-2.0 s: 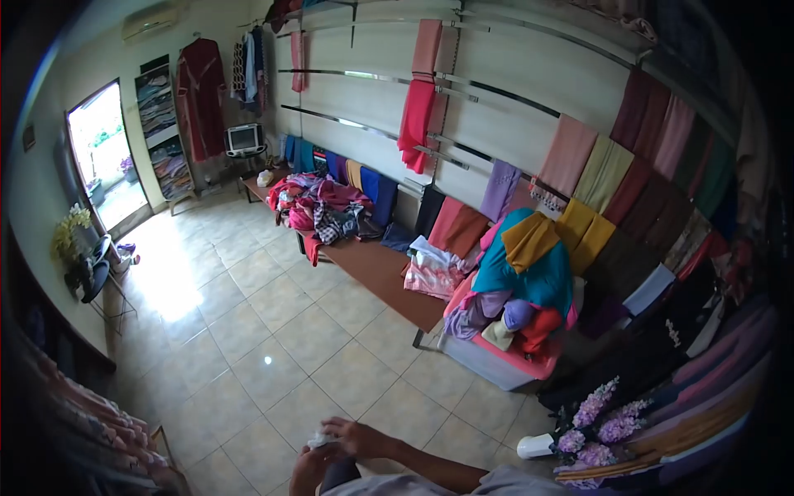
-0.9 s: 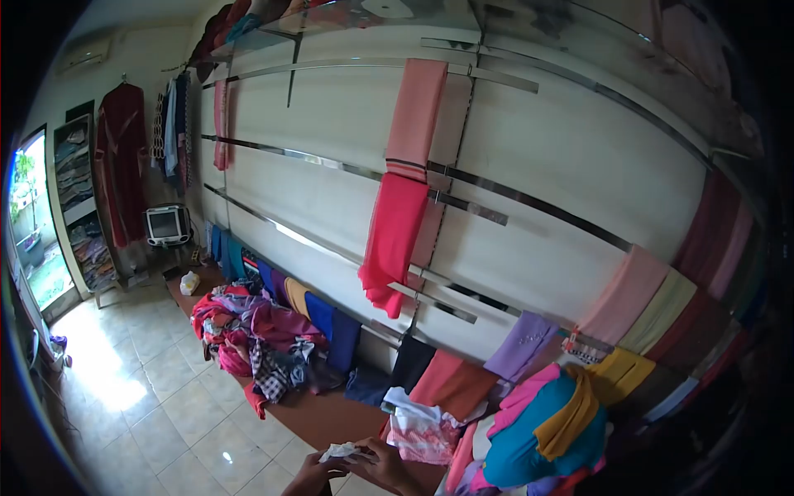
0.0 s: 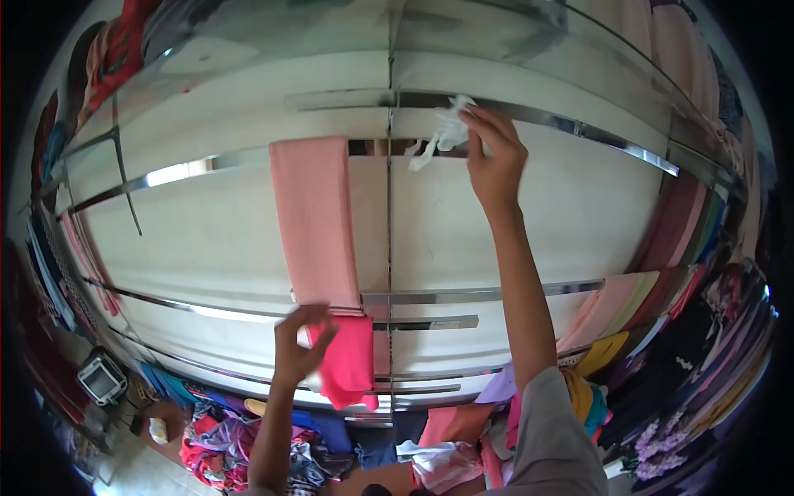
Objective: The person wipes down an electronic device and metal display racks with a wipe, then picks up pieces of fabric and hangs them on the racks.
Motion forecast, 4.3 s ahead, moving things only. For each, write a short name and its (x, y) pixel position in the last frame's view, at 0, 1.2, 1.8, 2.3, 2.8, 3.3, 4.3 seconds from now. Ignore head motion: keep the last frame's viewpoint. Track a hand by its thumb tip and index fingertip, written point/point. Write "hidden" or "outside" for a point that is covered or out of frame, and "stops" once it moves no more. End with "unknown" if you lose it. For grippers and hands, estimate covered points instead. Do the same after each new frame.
crumpled white wipe: (444, 129) (490, 103) (392, 89) (524, 108) hidden hidden (331, 82)
left hand: (334, 327)/(326, 310) (403, 89)/(400, 85) (369, 70)/(381, 86) (381, 72)/(389, 86) (397, 94)/(394, 85) (371, 138)/(362, 118) (324, 93)/(334, 82)
right hand: (473, 126)/(465, 112) (502, 105)/(503, 108) (401, 106)/(410, 99) (519, 120)/(539, 88) (436, 108)/(429, 83) (499, 94)/(497, 90) (415, 130)/(439, 79)

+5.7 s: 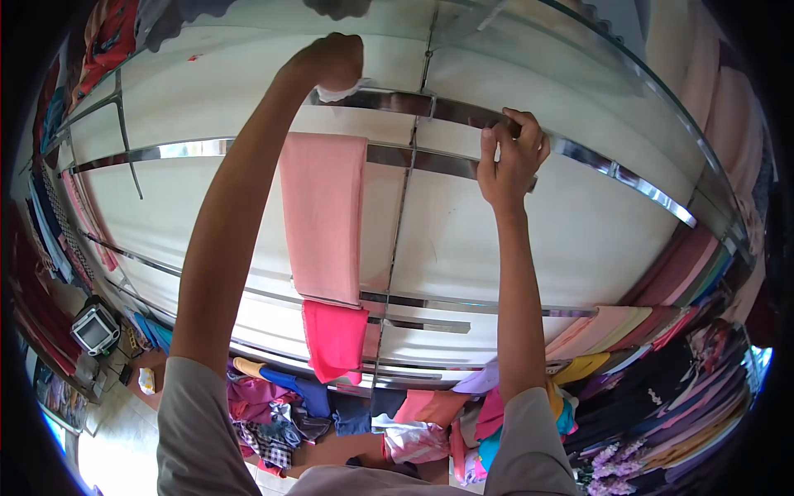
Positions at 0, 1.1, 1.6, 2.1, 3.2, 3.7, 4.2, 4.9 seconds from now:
crumpled white wipe: (336, 91) (405, 156) (453, 221) (471, 173) (558, 212) (618, 171) (689, 223) (684, 208)
left hand: (341, 70)/(347, 74) (396, 180)/(411, 162) (444, 221)/(454, 208) (421, 161)/(413, 146) (418, 156)/(414, 141) (613, 174)/(626, 153) (617, 158)/(597, 156) (615, 156)/(598, 153)
right hand: (483, 128)/(490, 143) (481, 141)/(495, 168) (460, 246)/(454, 217) (488, 192)/(480, 171) (566, 210)/(565, 206) (620, 176)/(624, 167) (686, 228)/(692, 221) (684, 207)/(684, 204)

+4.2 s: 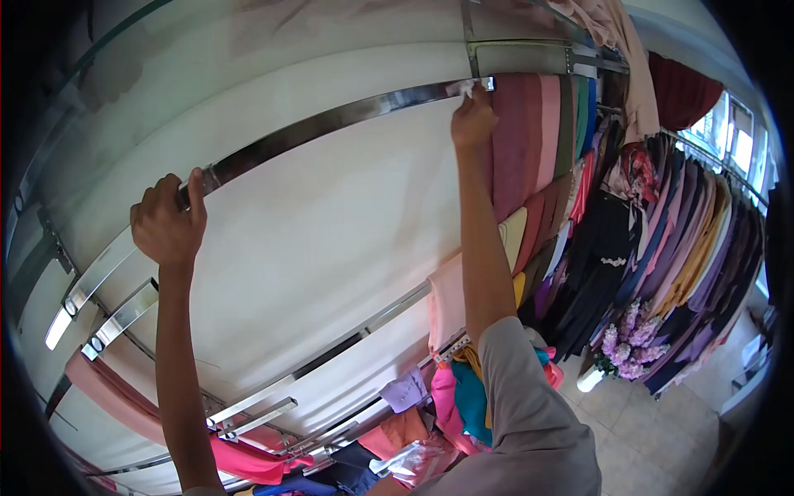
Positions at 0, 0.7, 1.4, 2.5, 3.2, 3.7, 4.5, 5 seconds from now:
crumpled white wipe: (469, 89) (443, 80) (479, 111) (413, 288) (422, 286) hidden hidden (292, 385)
left hand: (194, 167)/(177, 192) (194, 167)/(176, 188) (196, 170)/(178, 197) (192, 178)/(179, 198) (191, 185)/(177, 204) (191, 188)/(177, 198) (193, 200)/(169, 199) (257, 408)/(239, 391)
right hand: (470, 100)/(471, 85) (442, 78)/(441, 76) (484, 100)/(473, 102) (420, 289)/(412, 281) (428, 290)/(420, 279) (295, 363)/(319, 356) (347, 330)/(347, 328) (304, 381)/(287, 377)

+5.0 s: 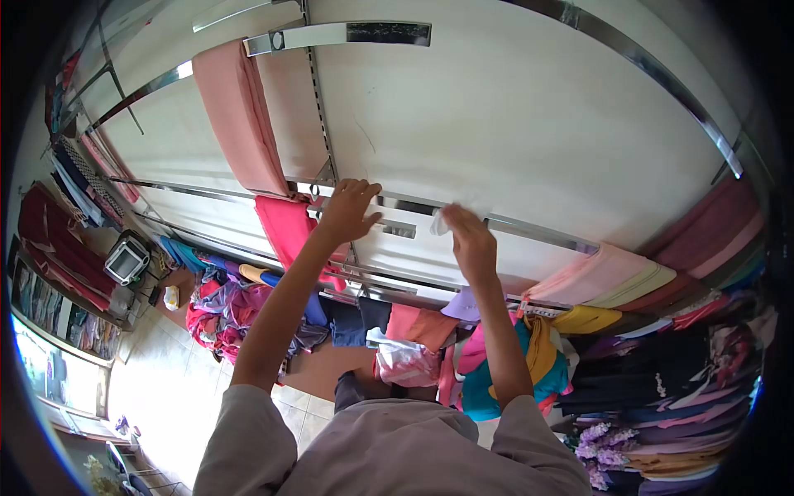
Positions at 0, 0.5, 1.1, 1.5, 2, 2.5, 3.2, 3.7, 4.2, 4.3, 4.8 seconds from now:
crumpled white wipe: (443, 221) (412, 216) (369, 194) (341, 180) hidden hidden (286, 189) (294, 202) (287, 239) (285, 239) (290, 230)
folded salmon-pink scarf with dark trim: (239, 118) (239, 118) (239, 118) (239, 118) (239, 118) (239, 118) (248, 110) (258, 117) (271, 110) (273, 107) (282, 107)
left hand: (379, 213)/(379, 186) (378, 219)/(377, 190) (379, 225)/(377, 185) (314, 200)/(309, 170) (254, 293)/(255, 288) (243, 243)/(240, 225) (230, 190)/(230, 186) (232, 213)/(226, 193) (267, 216)/(263, 204) (273, 213)/(272, 195) (261, 247)/(256, 216)
right hand: (454, 227)/(446, 211) (414, 207)/(416, 194) (385, 176)/(407, 198) (339, 157)/(357, 167) (290, 183)/(298, 182) (269, 175)/(277, 154) (276, 194)/(286, 177) (282, 204)/(295, 186) (270, 237)/(286, 233) (269, 237)/(284, 234) (283, 235)/(293, 217)

